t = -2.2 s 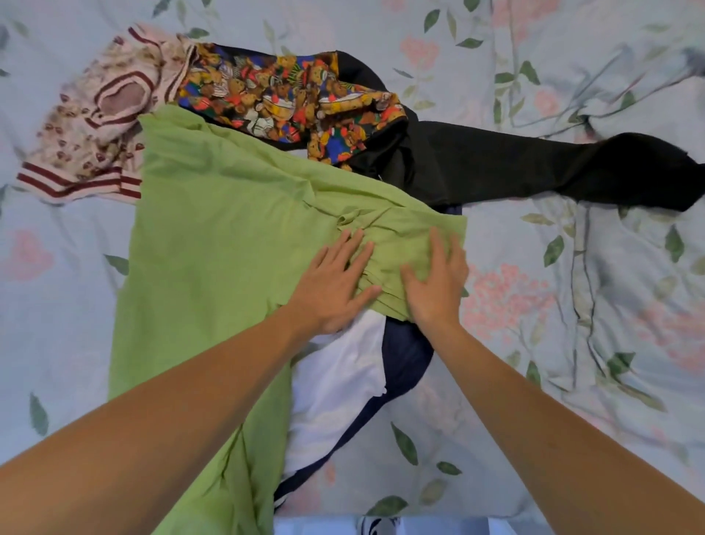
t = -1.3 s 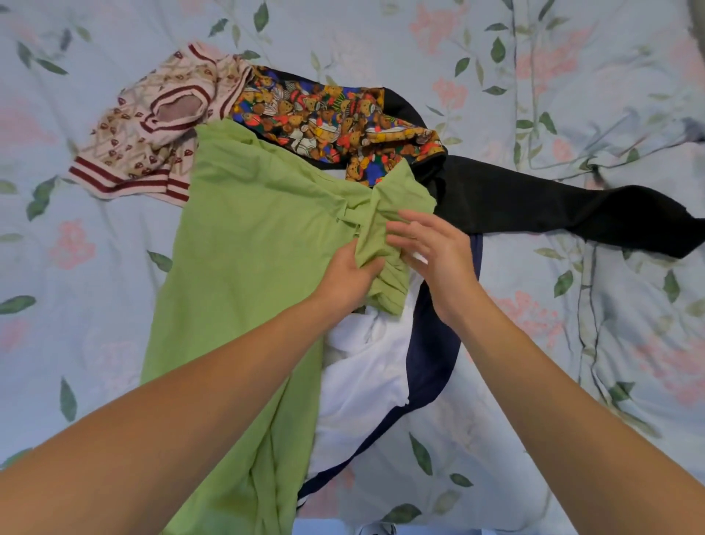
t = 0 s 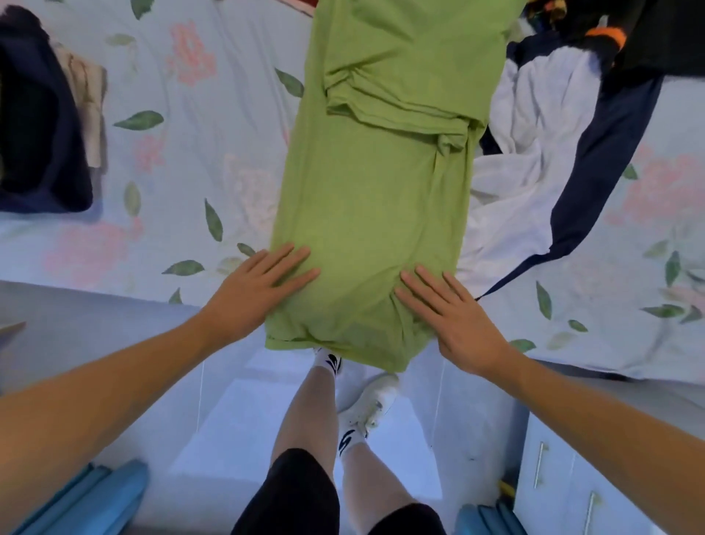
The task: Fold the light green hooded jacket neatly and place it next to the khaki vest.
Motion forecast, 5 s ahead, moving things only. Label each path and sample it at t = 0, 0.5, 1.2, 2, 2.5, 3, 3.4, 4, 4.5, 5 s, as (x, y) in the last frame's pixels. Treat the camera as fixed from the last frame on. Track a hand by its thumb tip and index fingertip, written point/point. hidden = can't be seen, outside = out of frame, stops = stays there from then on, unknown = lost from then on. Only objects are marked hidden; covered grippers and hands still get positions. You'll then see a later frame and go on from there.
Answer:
light green top: (386, 154) (386, 154) (386, 161) (391, 146) (392, 138) (393, 124) (403, 52) (412, 37) (413, 38) (331, 91)
left hand: (256, 290)/(312, 265) (255, 323)/(301, 303) (264, 329)/(287, 313) (276, 215)/(263, 243) (330, 267)/(344, 220) (299, 232)/(324, 201) (326, 5)/(326, 2) (385, 11)/outside outside (242, 14)/(244, 4)
right hand: (448, 325)/(405, 283) (407, 339)/(360, 326) (426, 342)/(374, 313) (425, 225)/(432, 236) (458, 221)/(476, 189) (454, 247)/(429, 218) (502, 50)/(497, 47) (440, 40)/(452, 2) (464, 4)/(511, 16) (370, 35)/(385, 39)

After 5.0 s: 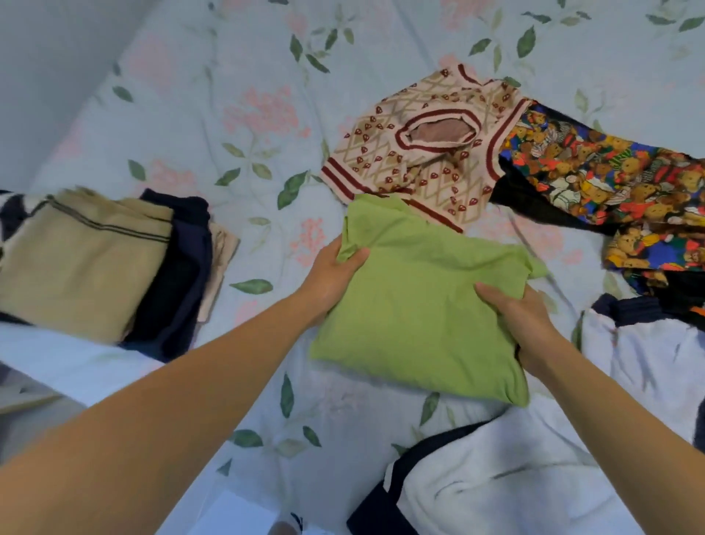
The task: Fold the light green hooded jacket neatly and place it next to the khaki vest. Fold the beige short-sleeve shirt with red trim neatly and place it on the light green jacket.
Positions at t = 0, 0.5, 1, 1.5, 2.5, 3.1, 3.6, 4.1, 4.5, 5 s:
light green top: (424, 303) (245, 289) (146, 271) (150, 277) (121, 273) stops
beige vest with red trim: (427, 149) (427, 149) (427, 149) (427, 149) (415, 147) (395, 249) (397, 291) (398, 275) (441, 139) (410, 215)
left hand: (369, 247)/(370, 236) (51, 237)/(71, 226) outside (78, 271)/(93, 229) (362, 213)/(362, 174) (271, 286)/(293, 276) (420, 329)/(418, 277) (367, 172)/(373, 178) (309, 7)/(318, 6) (248, 42)/(242, 73)
right hand: (476, 280)/(484, 275) (225, 248)/(248, 230) (126, 254)/(186, 230) (83, 273)/(99, 232) (427, 236)/(447, 211) (477, 363)/(469, 349) (451, 255)/(487, 229) (493, 200)/(493, 202) (653, 75)/(643, 73) (700, 159)/(689, 143)

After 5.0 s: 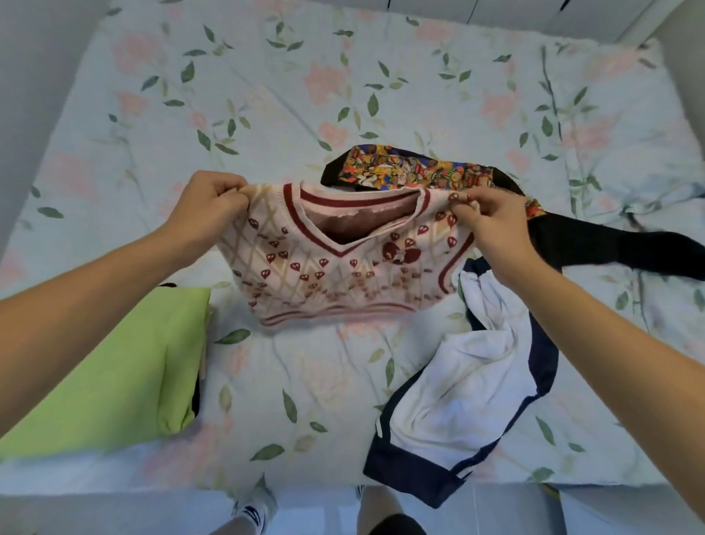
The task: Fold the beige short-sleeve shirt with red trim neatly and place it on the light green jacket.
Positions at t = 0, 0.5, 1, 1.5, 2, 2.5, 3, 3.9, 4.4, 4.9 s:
beige vest with red trim: (347, 259) (349, 289) (344, 280) (342, 274) (295, 264) (295, 269) (292, 284) (301, 295) (305, 267) (309, 268)
left hand: (244, 202)/(242, 216) (328, 246)/(324, 221) (407, 406)/(392, 361) (376, 336)/(376, 337) (242, 298)/(235, 294) (259, 300)/(254, 302) (262, 337)/(255, 328) (290, 366)/(294, 340) (304, 271)/(301, 246) (295, 273)/(269, 274)
right hand: (456, 206)/(448, 203) (415, 253)/(417, 237) (402, 271)/(402, 243) (433, 243)/(408, 245) (317, 201)/(322, 182) (309, 287)/(300, 263) (326, 339)/(312, 325) (340, 328)/(329, 326) (329, 251)/(332, 226) (331, 269)/(348, 259)

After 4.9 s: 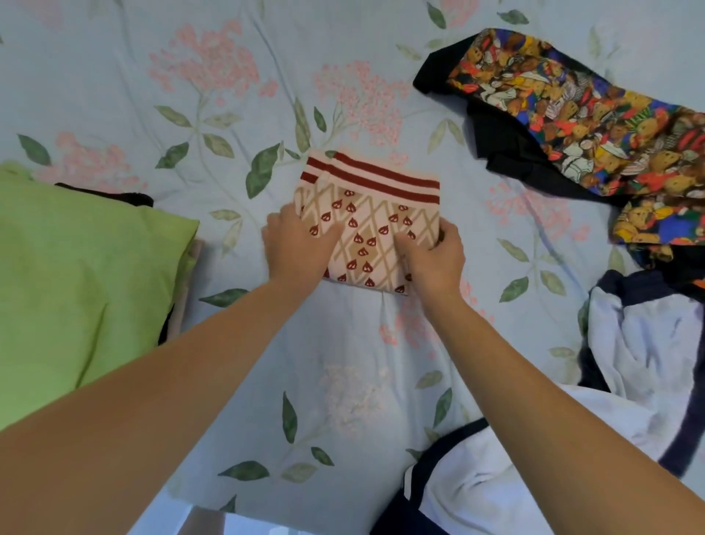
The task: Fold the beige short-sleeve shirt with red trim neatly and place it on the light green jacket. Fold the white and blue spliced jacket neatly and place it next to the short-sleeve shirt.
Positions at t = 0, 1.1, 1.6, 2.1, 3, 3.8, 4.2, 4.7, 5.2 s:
beige vest with red trim: (367, 226) outside outside outside stops
white and navy zip jacket: (573, 441) (573, 441) (573, 441) (573, 441) (568, 454) (501, 424) (494, 371) (466, 347) (487, 364)
left hand: (339, 225)/(298, 215) outside outside (100, 368)/(101, 284) (561, 414)/(557, 418) (561, 388)/(529, 335) (496, 233)/(474, 229) (455, 512)/(428, 476) (400, 474)/(403, 468)
right hand: (397, 233)/(426, 223) outside outside (176, 363)/(201, 294) (606, 423)/(630, 410) (588, 360)/(631, 335) (636, 254)/(671, 212) (516, 501)/(495, 452) (525, 451)/(518, 460)

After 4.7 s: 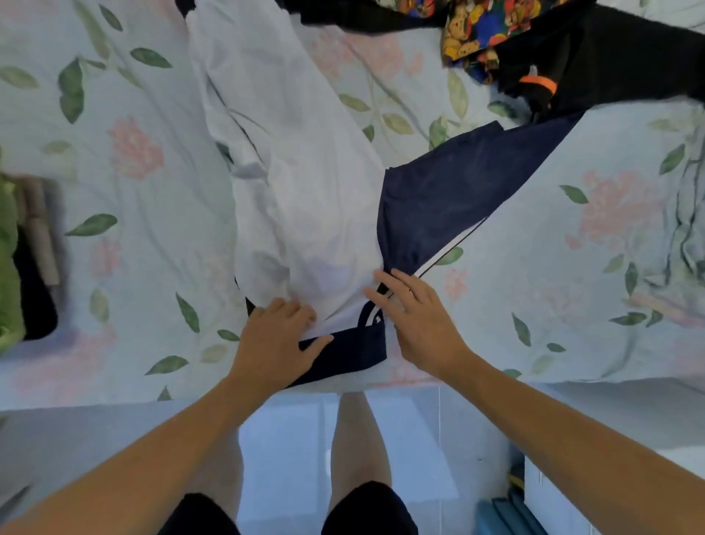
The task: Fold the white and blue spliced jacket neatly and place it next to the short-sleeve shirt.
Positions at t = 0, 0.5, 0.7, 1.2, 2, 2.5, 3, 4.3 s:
white and navy zip jacket: (331, 210) (328, 203) (307, 188) hidden hidden hidden hidden (322, 182)
left hand: (330, 336)/(311, 321) (273, 321)/(273, 315) (214, 257)/(236, 260) unknown
right hand: (402, 323)/(371, 288) (354, 263)/(353, 273) (327, 160)/(334, 192) unknown

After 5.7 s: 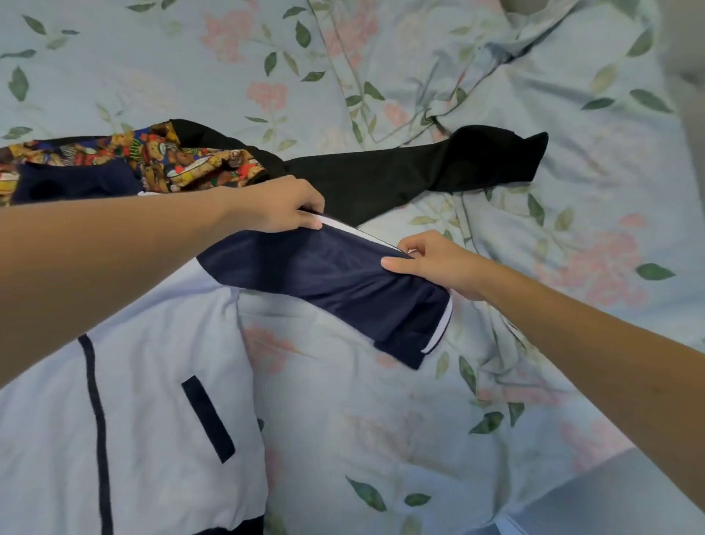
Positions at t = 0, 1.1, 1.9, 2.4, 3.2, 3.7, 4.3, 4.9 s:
white and navy zip jacket: (121, 370) (152, 333) (111, 375) (101, 379) (44, 411) outside outside outside
left hand: (318, 223)/(309, 228) (368, 297)/(367, 261) (67, 296)/(51, 265) outside outside outside outside outside
right hand: (381, 262)/(409, 272) (426, 319)/(428, 285) (169, 271)/(176, 242) (51, 302)/(46, 279) outside outside outside outside

